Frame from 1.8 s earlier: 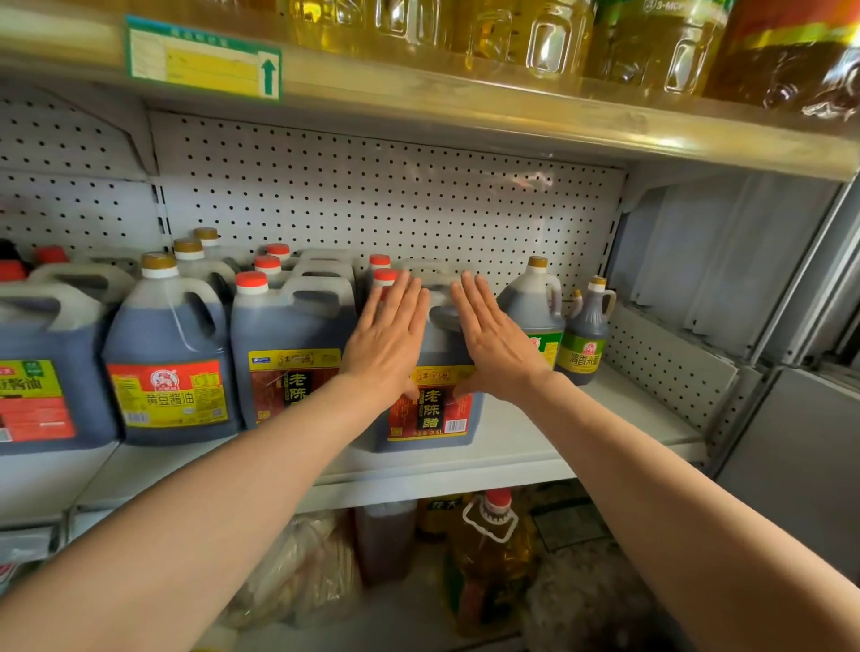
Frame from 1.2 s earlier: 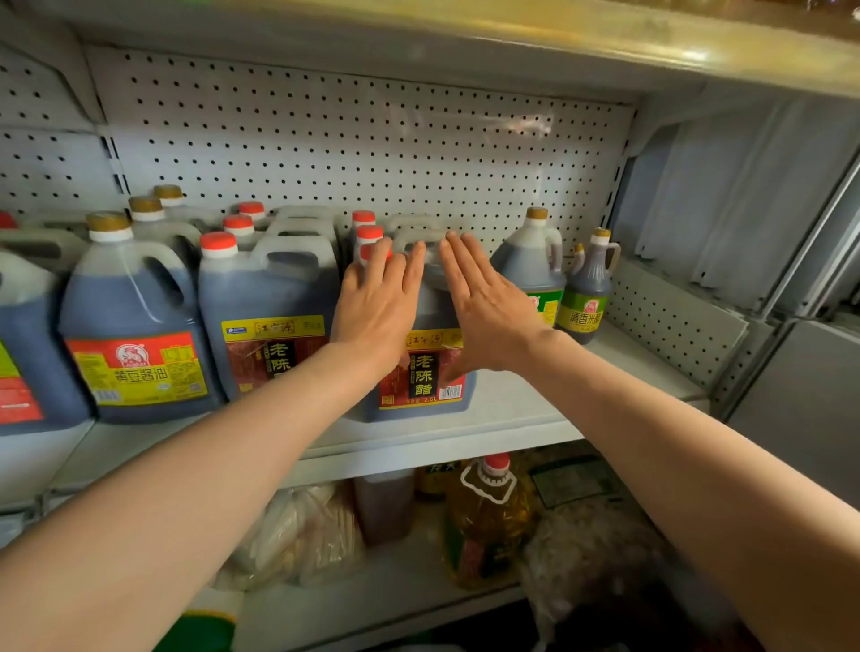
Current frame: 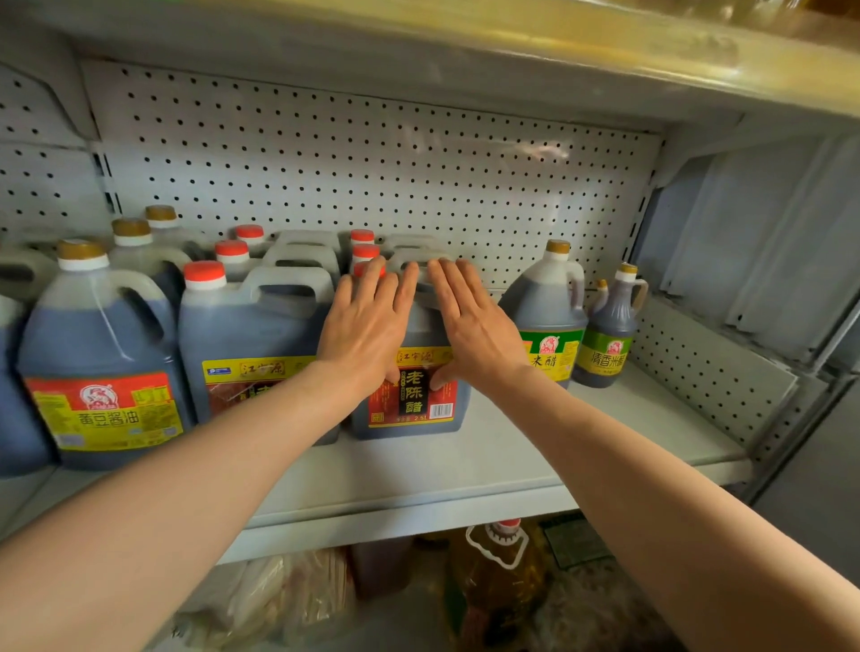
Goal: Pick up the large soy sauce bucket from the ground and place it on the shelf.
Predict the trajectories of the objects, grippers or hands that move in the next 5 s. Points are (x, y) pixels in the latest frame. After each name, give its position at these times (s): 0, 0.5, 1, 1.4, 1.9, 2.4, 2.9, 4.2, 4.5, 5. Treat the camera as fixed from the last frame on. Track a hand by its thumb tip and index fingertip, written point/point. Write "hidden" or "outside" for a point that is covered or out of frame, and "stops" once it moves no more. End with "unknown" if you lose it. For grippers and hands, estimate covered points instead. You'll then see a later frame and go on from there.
left hand: (396, 378)/(403, 260) (397, 381)/(405, 262) (432, 380)/(447, 299) (445, 606)/(462, 537) outside outside outside outside outside outside/(471, 547)
right hand: (426, 386)/(441, 261) (426, 387)/(441, 262) (459, 393)/(484, 295) (493, 584)/(560, 517) outside outside outside outside outside (506, 553)/(492, 610)

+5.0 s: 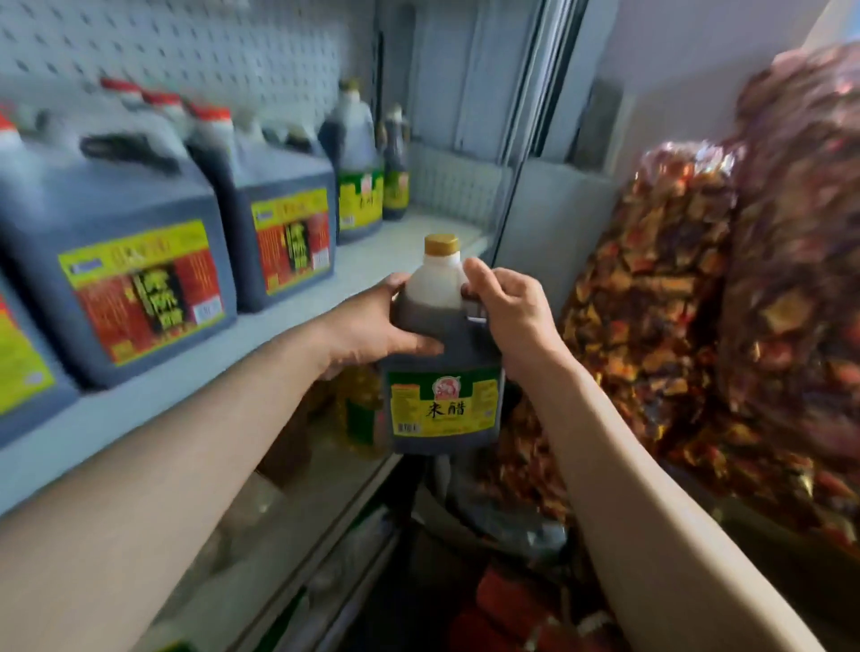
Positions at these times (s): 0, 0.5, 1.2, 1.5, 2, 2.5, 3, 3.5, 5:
large gold-capped jug with green-yellow label: (443, 356) (411, 189) (379, 188) (383, 185) (380, 186) (376, 189) (378, 185) (374, 186) (319, 174)
left hand: (446, 348)/(433, 285) (433, 162)/(383, 111) (393, 166)/(349, 127) (404, 151)/(357, 121) (385, 153)/(334, 134) (377, 156)/(340, 138) (383, 159)/(335, 107) (388, 165)/(360, 74) (326, 153)/(290, 81)
right hand: (466, 260)/(463, 302) (429, 102)/(418, 127) (407, 111)/(376, 127) (405, 123)/(370, 141) (405, 120)/(369, 142) (398, 121)/(361, 145) (399, 158)/(377, 161) (392, 206)/(367, 155) (332, 190)/(318, 150)

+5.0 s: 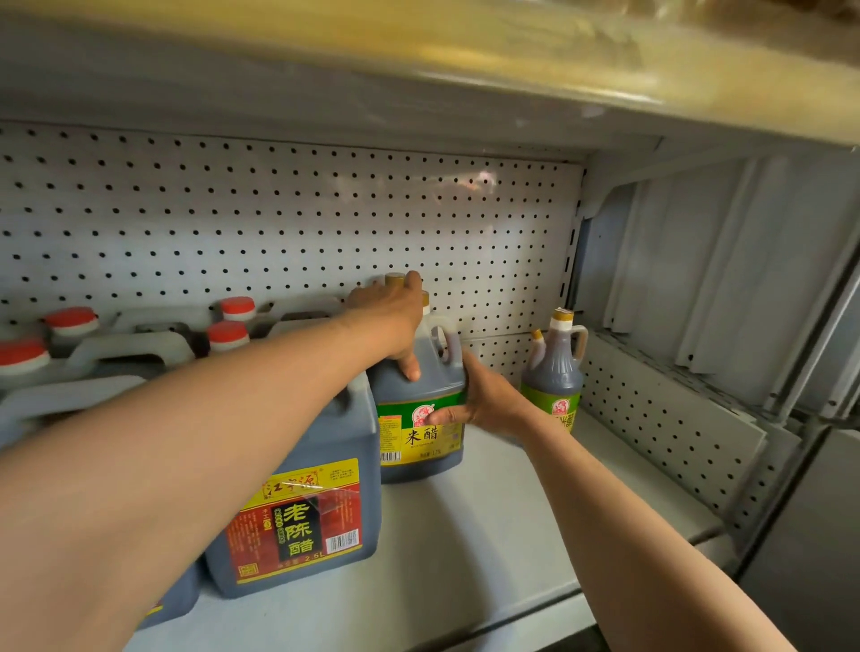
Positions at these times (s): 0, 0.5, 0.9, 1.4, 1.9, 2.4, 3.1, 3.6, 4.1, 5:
left hand: (417, 382)/(405, 294) (488, 414)/(461, 289) outside/(378, 649) outside outside outside outside outside outside outside
right hand: (427, 421)/(442, 357) (487, 440)/(524, 391) outside outside outside outside outside outside outside outside

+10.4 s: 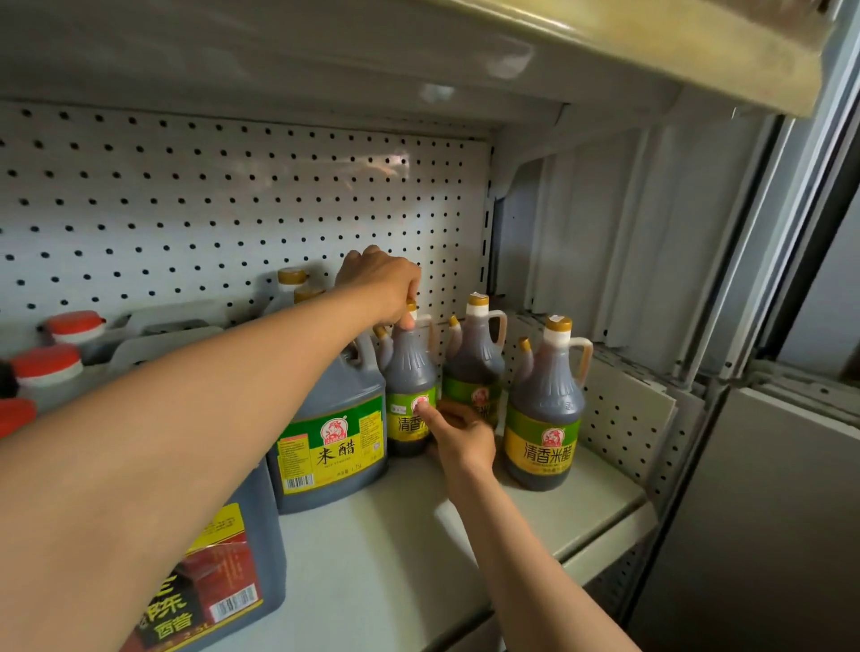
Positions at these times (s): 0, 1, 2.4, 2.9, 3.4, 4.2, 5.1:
small spouted vinegar bottle: (474, 370) (473, 371) (415, 417) stops
small spouted vinegar bottle: (544, 410) (544, 410) (544, 410) (541, 423) (463, 444) (447, 423) (447, 420)
small spouted vinegar bottle: (408, 387) (433, 378) (433, 378) (433, 378) (433, 378) (433, 378) hidden
left hand: (420, 323)/(413, 299) (495, 314)/(488, 294) (486, 308)/(462, 273) (574, 354)/(551, 331) (484, 385)/(474, 343) (467, 368)/(457, 331) (463, 320)/(450, 307)
right hand: (414, 399)/(430, 408) (471, 387)/(499, 365) (512, 401)/(538, 392) (525, 446)/(564, 405) (469, 492)/(493, 426) (460, 470)/(478, 411) (449, 468)/(463, 419)

